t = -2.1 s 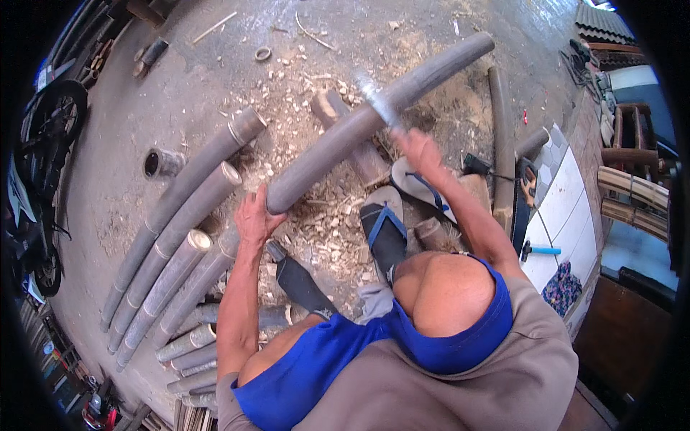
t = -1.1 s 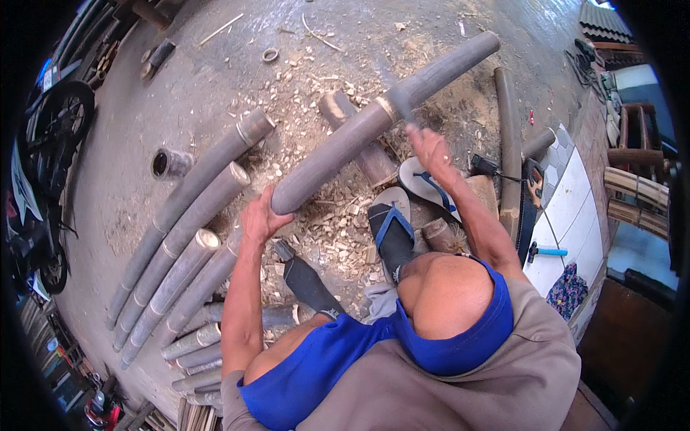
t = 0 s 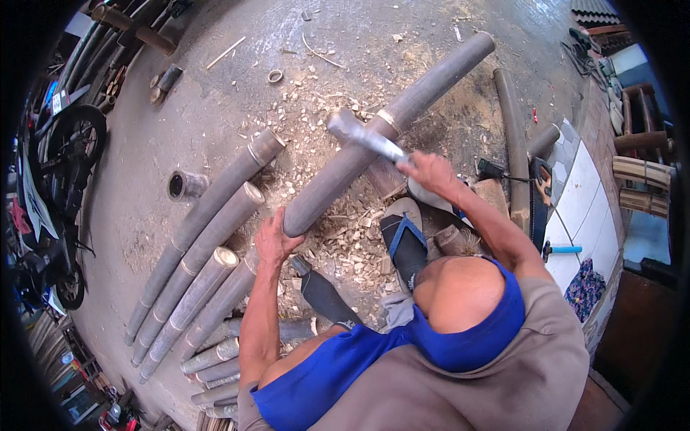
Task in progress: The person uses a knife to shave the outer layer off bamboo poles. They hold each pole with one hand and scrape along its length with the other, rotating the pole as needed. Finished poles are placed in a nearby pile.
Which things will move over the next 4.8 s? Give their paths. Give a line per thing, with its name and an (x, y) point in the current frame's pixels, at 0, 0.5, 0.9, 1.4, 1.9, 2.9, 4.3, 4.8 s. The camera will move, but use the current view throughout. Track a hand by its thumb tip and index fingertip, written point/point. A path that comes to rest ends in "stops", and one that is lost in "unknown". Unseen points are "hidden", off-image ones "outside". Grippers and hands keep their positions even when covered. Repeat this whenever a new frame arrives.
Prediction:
long bamboo pole: (328, 185) (328, 186) (329, 182) (328, 183) (333, 176) (330, 182) (330, 178) (315, 192)
large steel knife: (374, 141) (374, 143) (398, 108) (416, 111) (403, 110) (389, 131) (396, 121) (448, 120)
left hand: (301, 236)/(281, 205) (303, 237)/(283, 207) (304, 234)/(283, 203) (302, 236)/(281, 204) (301, 236)/(283, 204) (293, 247)/(276, 216) stops
right hand: (401, 163)/(422, 166) (399, 160)/(419, 161) (406, 145)/(423, 152) (413, 143)/(427, 151) (416, 142)/(430, 148) (402, 163)/(419, 161) (410, 149)/(423, 150) (445, 102)/(449, 129)

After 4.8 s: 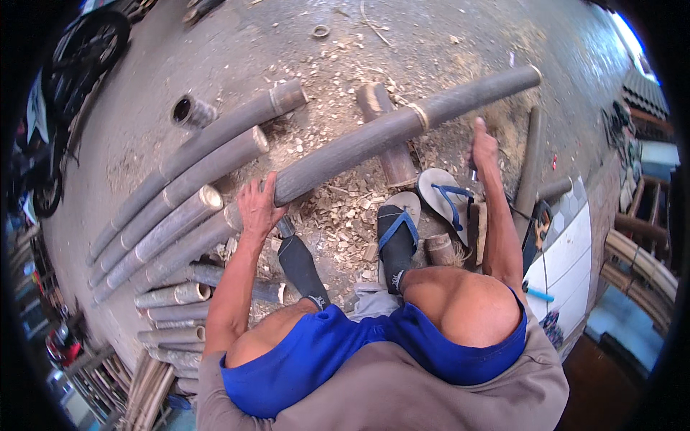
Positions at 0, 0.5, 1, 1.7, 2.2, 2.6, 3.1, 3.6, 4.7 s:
long bamboo pole: (323, 163) (296, 173) (292, 165) (324, 157) (315, 158) (318, 161) (339, 155) stops
large steel knife: (475, 138) (480, 135) (468, 147) (493, 139) (653, 172) (530, 196) (438, 176) (414, 170) (513, 173)
short notched bamboo block: (387, 134) (387, 134) (354, 134) (331, 157) stops
grey flip-flop with blue strap: (399, 232) (399, 232) (399, 232) (399, 232) (399, 232) (399, 232) (350, 215) (213, 229) hidden
left hand: (283, 208)/(272, 172) (282, 204)/(269, 168) (274, 204)/(258, 169) (305, 190)/(293, 152) (247, 220)/(232, 189) (264, 209)/(239, 186) (345, 197)/(341, 180) (172, 194)/(163, 181) (260, 267)/(243, 250)
right hand: (478, 120)/(472, 146) (464, 152)/(485, 155) (363, 180)/(384, 148) (475, 155)/(481, 157) (639, 221)/(625, 199) (519, 206)/(518, 216) (438, 193)/(447, 183) (427, 209)/(435, 204) (481, 219)/(484, 221)

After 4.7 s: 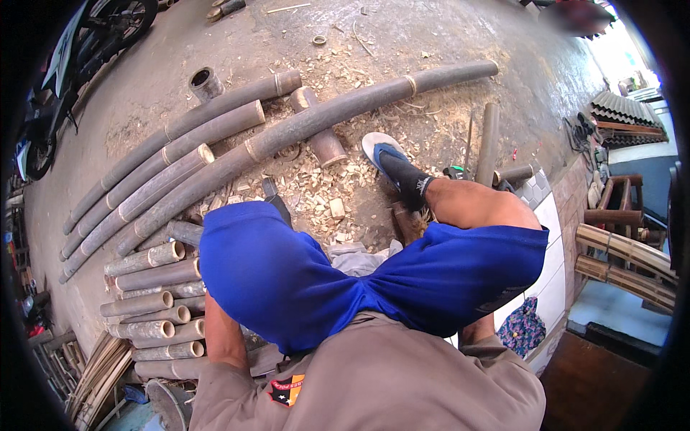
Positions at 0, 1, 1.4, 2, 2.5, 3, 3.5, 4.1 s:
long bamboo pole: (296, 128) (296, 137) (318, 119) (340, 125) (337, 129) (336, 127) (332, 130) (339, 128)
large steel knife: (469, 145) (446, 59) (358, 102) (351, 105) (367, 104) (354, 107) (342, 124) (376, 94)
left hand: (237, 229)/(223, 213) (213, 201)/(203, 172) (289, 146)/(274, 122) (289, 176)/(278, 142) (287, 181)/(276, 149) (287, 180)/(275, 145) (287, 182)/(275, 150) (291, 184)/(280, 149)
right hand: (445, 190)/(449, 195) (474, 118)/(484, 113) (370, 134)/(386, 147) (362, 136)/(380, 148) (372, 128)/(383, 147) (364, 135)/(378, 151) (352, 149)/(371, 160) (370, 130)/(384, 144)

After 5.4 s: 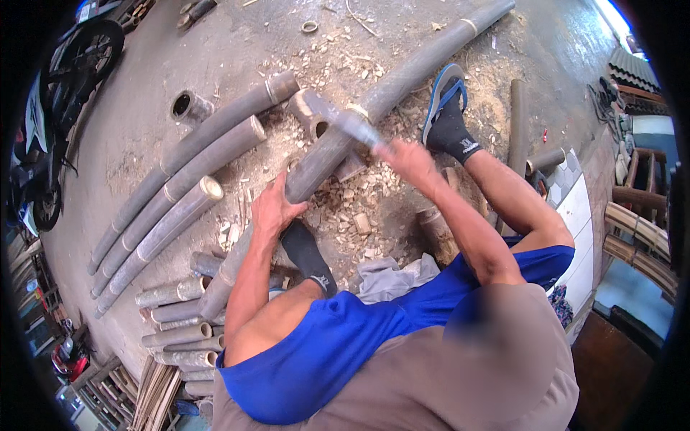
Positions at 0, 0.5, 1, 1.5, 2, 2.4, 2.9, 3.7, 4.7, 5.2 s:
long bamboo pole: (347, 127) (349, 126) (346, 123) (349, 120) (350, 118) (345, 119) (340, 118) (337, 115) stops
large steel knife: (357, 128) (366, 120) (358, 121) (381, 103) (389, 91) (345, 121) (344, 120) (335, 118) (328, 131) (327, 134)
left hand: (305, 209)/(284, 174) (307, 204)/(285, 166) (305, 201)/(283, 167) (307, 201)/(286, 167) (305, 199)/(285, 166) (300, 200)/(279, 167) (297, 195)/(276, 163) (297, 194)/(276, 163) (291, 195)/(271, 168) (289, 193)/(269, 170)
right hand: (380, 145)/(397, 149) (378, 145)/(395, 151) (370, 148)/(389, 155) (384, 130)/(399, 137) (384, 128)/(399, 137) (373, 141)/(393, 145) (366, 145)/(386, 150) (361, 140)/(385, 140) (361, 137)/(382, 136) (363, 131)/(384, 134)

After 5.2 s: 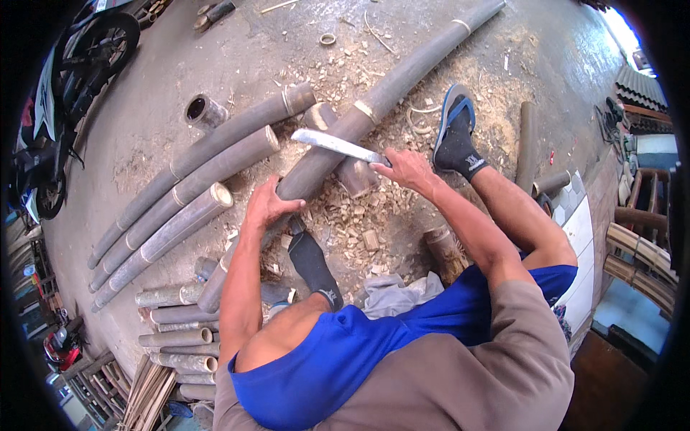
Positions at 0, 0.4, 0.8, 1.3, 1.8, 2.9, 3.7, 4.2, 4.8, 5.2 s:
long bamboo pole: (351, 126) (360, 122) (353, 126) (349, 121) (352, 119) (344, 116) (343, 113) (375, 108) (370, 121) (382, 110)
large steel knife: (342, 147) (400, 90) (363, 124) (357, 124) (364, 116) (375, 103) (371, 103) (447, 98) (411, 103) (385, 115)
left hand: (301, 204)/(282, 178) (305, 200)/(289, 180) (303, 198)/(283, 185) (298, 194)/(284, 187) (298, 187)/(284, 185) (285, 171)/(278, 177) (279, 167)/(278, 177) (283, 239)/(265, 210) (297, 157)/(278, 143) (312, 223)/(289, 195)
right hand: (378, 146)/(398, 150) (391, 131)/(405, 136) (387, 135)/(403, 146) (382, 147)/(403, 148) (384, 136)/(401, 139) (385, 119)/(398, 129) (375, 134)/(394, 140) (445, 120)/(435, 141) (411, 140)/(413, 155) (397, 151)/(415, 162)

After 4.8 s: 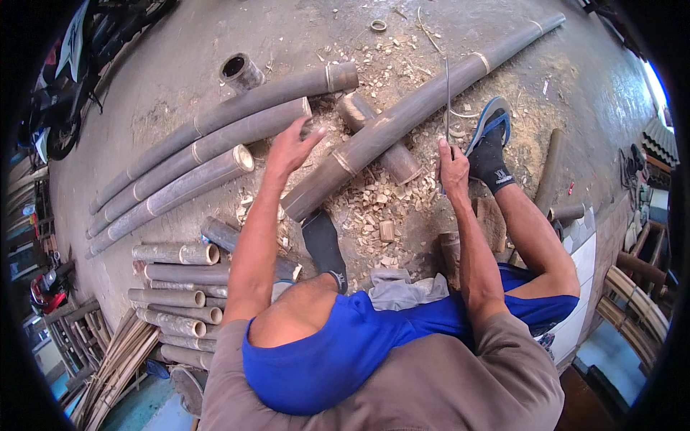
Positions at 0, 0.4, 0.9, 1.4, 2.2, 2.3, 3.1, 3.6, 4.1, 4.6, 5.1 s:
long bamboo pole: (404, 115) (418, 107) (429, 99) stops
large steel knife: (447, 106) (420, 112) (353, 162) (360, 154) (383, 145) (377, 141) (358, 161) (397, 134) (402, 133) (392, 139) (368, 154)
left hand: (328, 136)/(309, 119) (329, 204)/(311, 173) (348, 192)/(329, 162) stops
right hand: (441, 141)/(440, 157) (426, 149)/(441, 164) (391, 168)/(411, 175) (389, 175)/(408, 179) (397, 166)/(413, 176) (387, 176)/(408, 181) (389, 175)/(409, 181) (397, 169)/(411, 175) (393, 171)/(413, 178) (398, 168)/(416, 174) (400, 167)/(418, 173)

